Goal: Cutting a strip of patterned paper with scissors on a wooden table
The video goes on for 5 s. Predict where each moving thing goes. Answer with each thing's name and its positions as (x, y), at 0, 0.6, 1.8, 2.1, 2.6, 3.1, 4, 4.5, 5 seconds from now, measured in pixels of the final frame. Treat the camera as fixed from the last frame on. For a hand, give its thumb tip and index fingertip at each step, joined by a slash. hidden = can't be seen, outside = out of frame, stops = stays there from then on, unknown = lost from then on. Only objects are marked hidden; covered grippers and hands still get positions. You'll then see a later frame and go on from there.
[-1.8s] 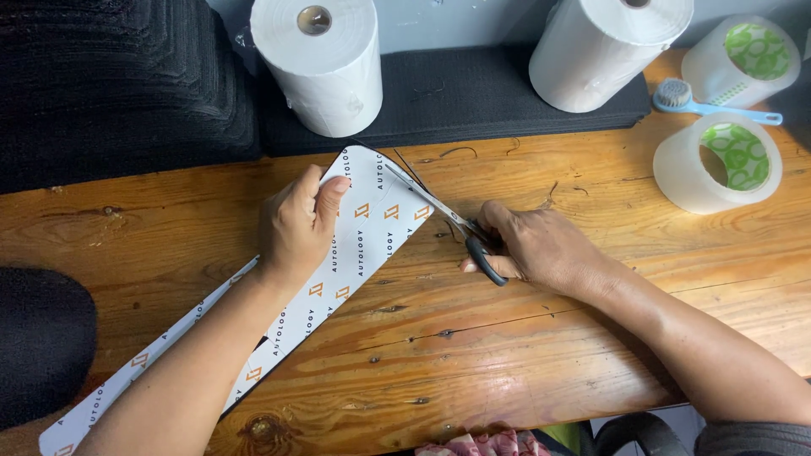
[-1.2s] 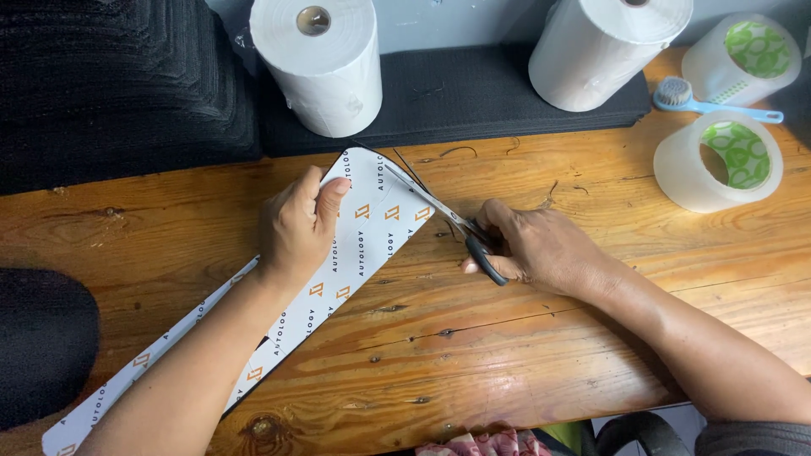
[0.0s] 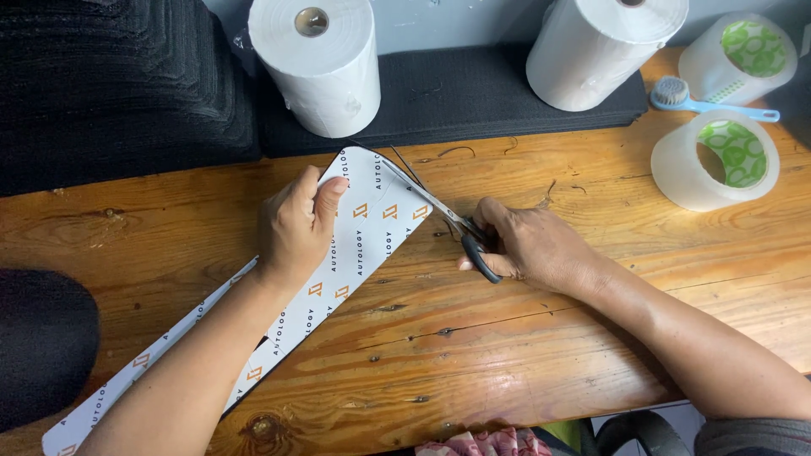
left hand: (339, 181)/(325, 197) (340, 184)/(325, 199) (346, 186)/(327, 203) (346, 185)/(329, 201) (345, 187)/(331, 198) (345, 186)/(331, 197) (350, 191)/(334, 203) (349, 190)/(337, 197) (354, 196)/(341, 204)

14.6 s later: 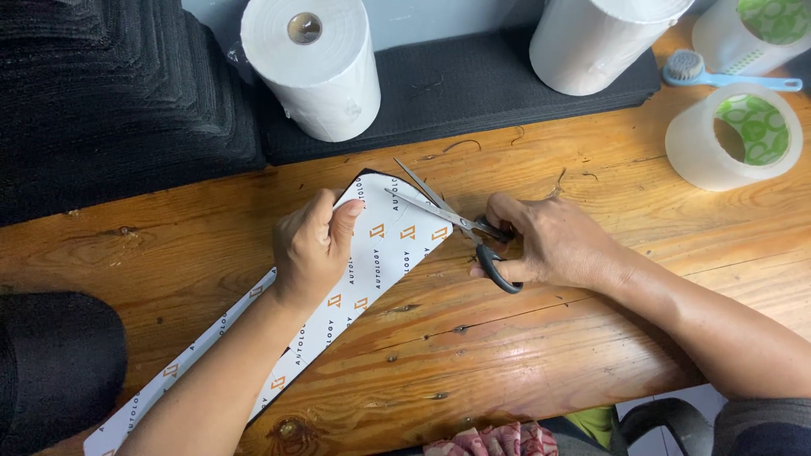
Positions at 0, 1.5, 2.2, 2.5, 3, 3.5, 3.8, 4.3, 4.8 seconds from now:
black-handled scissors: (464, 223) (462, 220) (459, 220) (465, 205) (464, 205) (467, 197) (457, 203) (458, 198) (469, 202)
left hand: (353, 204)/(345, 215) (353, 203)/(345, 216) (364, 204)/(351, 215) (366, 201)/(353, 214) (366, 202)/(354, 212) (367, 202)/(357, 210) (372, 202)/(353, 216) (372, 200)/(350, 220) (362, 201)/(353, 210)
right hand: (476, 274)/(502, 232) (474, 266)/(493, 225) (467, 266)/(486, 234) (470, 247)/(492, 225) (469, 249)/(488, 226) (463, 235)/(470, 221) (457, 237)/(465, 225) (456, 225)/(468, 224) (465, 244)/(482, 239)

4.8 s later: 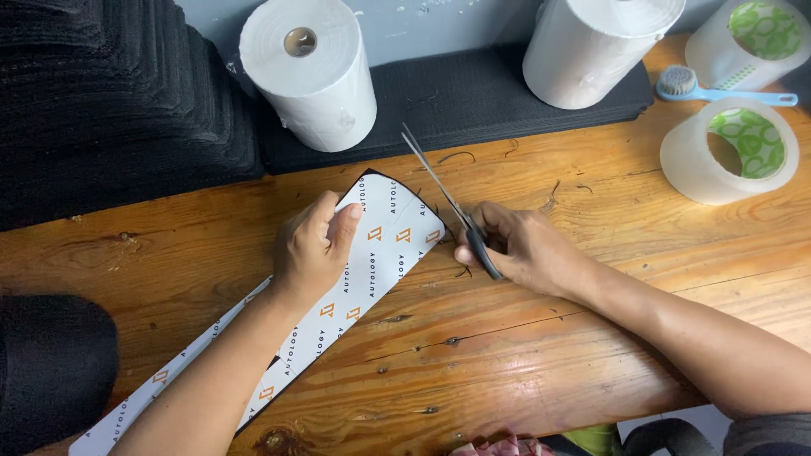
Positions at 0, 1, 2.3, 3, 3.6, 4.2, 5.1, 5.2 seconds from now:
black-handled scissors: (460, 212) (447, 232) stops
left hand: (354, 208)/(346, 218) (308, 195)/(309, 205) (319, 196)/(319, 208) (316, 198)/(316, 210) stops
right hand: (455, 253)/(473, 249) (452, 281)/(471, 252) (450, 279)/(469, 252) (451, 272)/(473, 250) (450, 273)/(475, 250) (455, 275)/(479, 250) stops

